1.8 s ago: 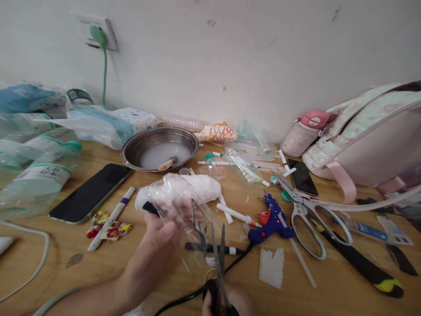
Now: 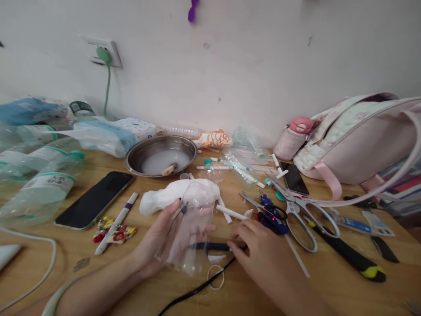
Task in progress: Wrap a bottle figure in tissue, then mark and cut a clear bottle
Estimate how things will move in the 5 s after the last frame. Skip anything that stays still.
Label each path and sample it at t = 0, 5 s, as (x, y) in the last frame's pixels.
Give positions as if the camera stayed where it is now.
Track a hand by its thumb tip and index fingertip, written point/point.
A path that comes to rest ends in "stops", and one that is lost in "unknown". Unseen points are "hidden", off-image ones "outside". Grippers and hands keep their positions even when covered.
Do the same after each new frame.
clear cut plastic bottle: (189, 228) (197, 244)
black marker pen: (216, 247) (232, 250)
left hand: (185, 199)/(202, 204) (180, 220)/(186, 224)
right hand: (234, 240)/(232, 242) (302, 135)/(304, 137)

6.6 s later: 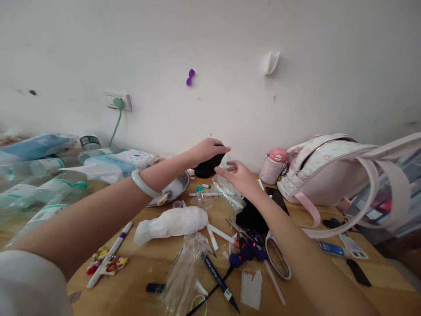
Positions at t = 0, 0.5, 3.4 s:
black fabric arm sleeve: (209, 162) (233, 168) hidden
black fabric arm sleeve: (252, 219) (252, 219) (256, 197)
left hand: (230, 151)/(223, 156) (194, 135)/(198, 139) (259, 211)/(255, 189)
right hand: (216, 170)/(222, 166) (273, 182)/(275, 183) (260, 165)/(256, 170)

